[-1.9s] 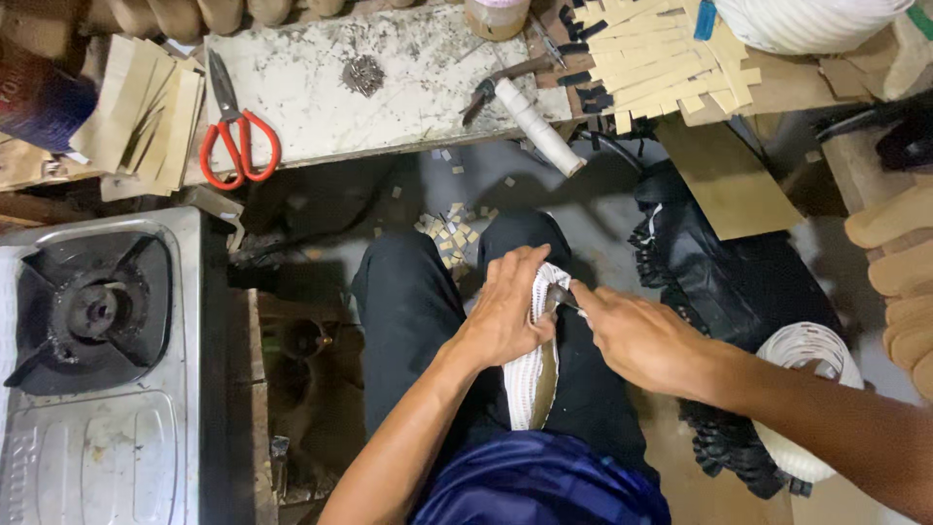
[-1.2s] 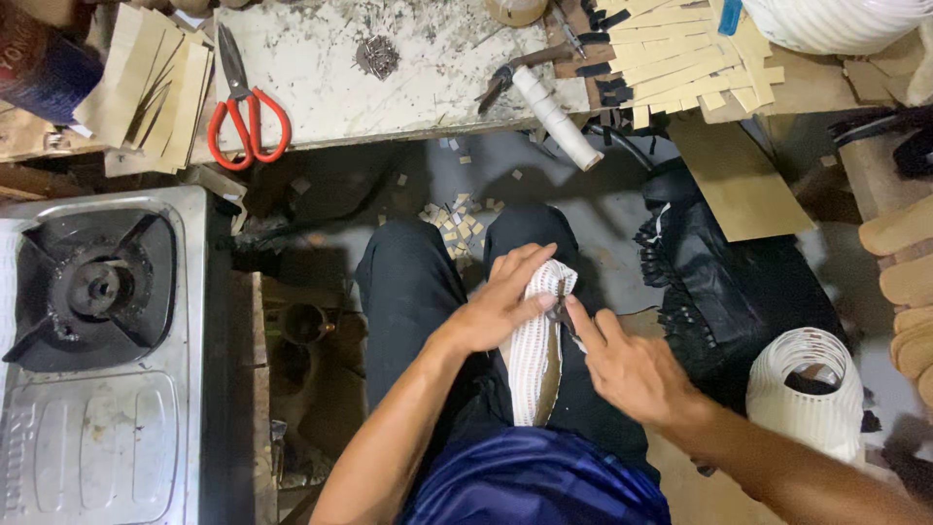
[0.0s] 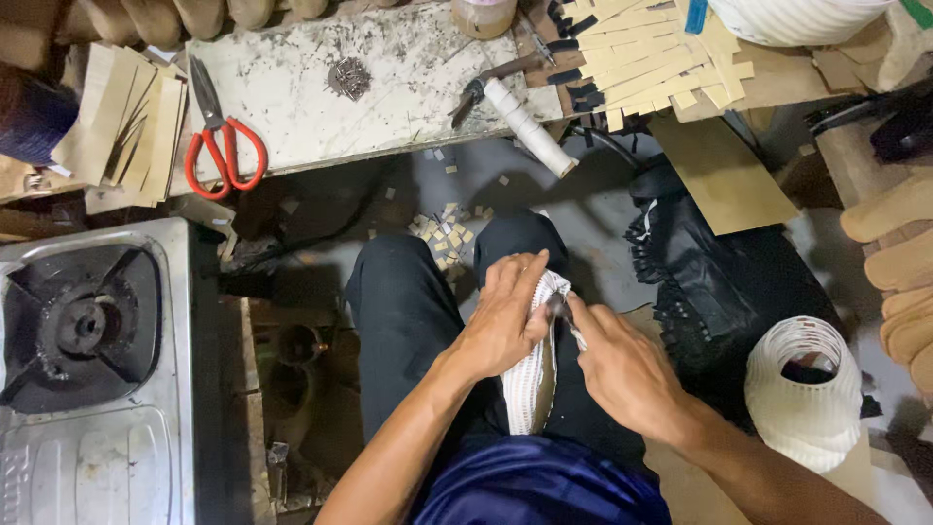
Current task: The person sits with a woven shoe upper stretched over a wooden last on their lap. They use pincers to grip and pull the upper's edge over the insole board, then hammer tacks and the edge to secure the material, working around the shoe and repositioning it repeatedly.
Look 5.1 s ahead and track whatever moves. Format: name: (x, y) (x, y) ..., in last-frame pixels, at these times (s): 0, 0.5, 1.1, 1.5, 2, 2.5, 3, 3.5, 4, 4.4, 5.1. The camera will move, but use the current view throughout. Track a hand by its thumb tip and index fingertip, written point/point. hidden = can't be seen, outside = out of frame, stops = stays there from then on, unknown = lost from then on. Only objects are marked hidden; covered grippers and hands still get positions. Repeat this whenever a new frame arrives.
metal lasting pincers: (569, 321) (557, 327) (574, 338) (562, 339) (567, 345) (554, 353) (550, 328) (577, 366) (557, 340) (555, 341) (537, 346)
left hand: (539, 315)/(541, 252) (529, 306)/(538, 269) (525, 316)/(535, 269) (533, 323)/(545, 278) (530, 334)/(545, 284) (523, 332)/(535, 295) (500, 291)/(524, 282) (489, 279)/(510, 280) (511, 343)/(518, 266) (514, 338)/(526, 283) (496, 335)/(520, 288)
right hand: (584, 351)/(574, 295) (565, 352)/(565, 300) (572, 362)/(568, 316) (570, 371)/(570, 314) (576, 375)/(574, 323) (564, 382)/(563, 335) (556, 352)/(567, 346) (562, 368)/(564, 351) (586, 373)/(556, 319) (576, 370)/(553, 325) (542, 356)/(552, 347)

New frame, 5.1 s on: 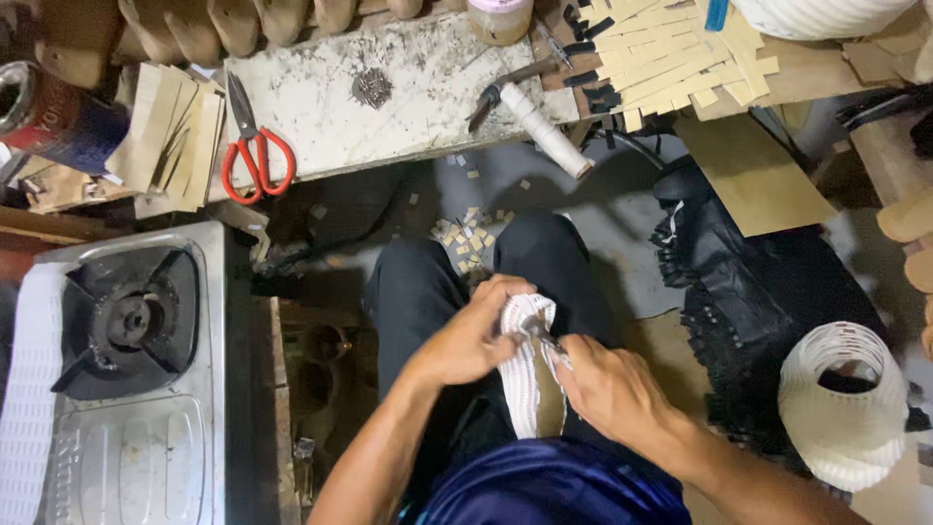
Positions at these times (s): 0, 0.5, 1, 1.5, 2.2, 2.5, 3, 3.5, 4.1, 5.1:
white woven shoe on wooden last: (531, 366) (522, 357) (467, 310) (431, 286) (434, 282) (437, 283) (439, 285) stops
metal lasting pincers: (551, 346) (543, 336) (500, 332) (447, 312) (434, 330) (437, 335) (439, 336) (439, 345) (452, 368) (441, 350)
left hand: (508, 334)/(532, 287) (484, 281)/(506, 287) (420, 292)/(436, 273) (413, 323)/(409, 290) (406, 312)/(399, 285) (407, 317)/(404, 290) (411, 321)/(407, 291) (412, 320)/(412, 293) (411, 321)/(408, 288) (419, 327)/(419, 299)
right hand: (555, 355)/(566, 347) (543, 361)/(555, 355) (505, 352)/(511, 345) (479, 334)/(460, 299) (465, 347)/(442, 297) (470, 355)/(442, 302) (465, 358)/(447, 308) (462, 363)/(448, 314) (462, 384)/(454, 361) (470, 372)/(456, 327)

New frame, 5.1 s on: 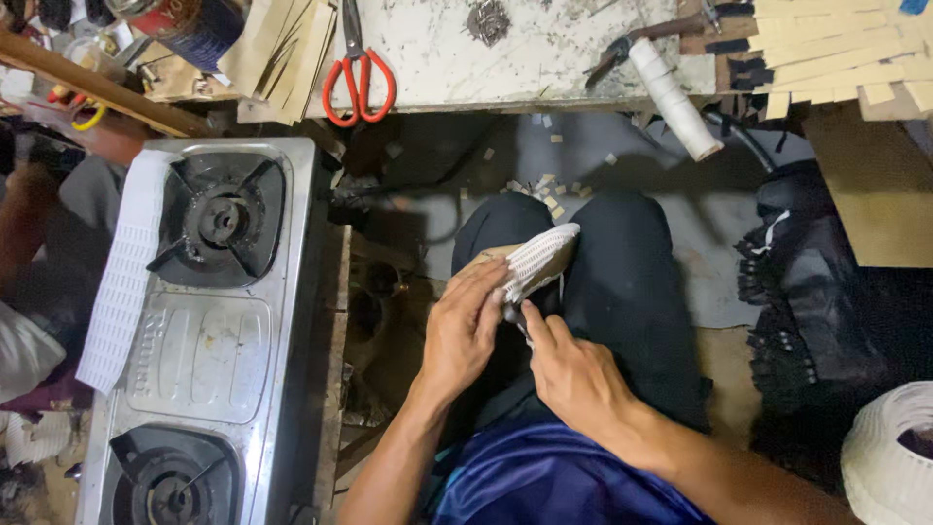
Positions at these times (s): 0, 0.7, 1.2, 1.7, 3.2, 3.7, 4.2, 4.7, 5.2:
white woven shoe on wooden last: (529, 264) (515, 242) (480, 237) (514, 221) (552, 275) (561, 259) (560, 264) stops
metal lasting pincers: (523, 327) (520, 309) hidden hidden hidden (640, 406) stops
left hand: (499, 296)/(504, 268) (484, 279)/(487, 251) (484, 236)/(488, 212) (502, 236)/(507, 220) (479, 279)/(497, 263) (490, 264)/(508, 251) (507, 268)/(518, 250) (507, 271)/(518, 251) (512, 278)/(521, 256)
right hand: (536, 352)/(531, 304) (528, 325)/(515, 284) unknown

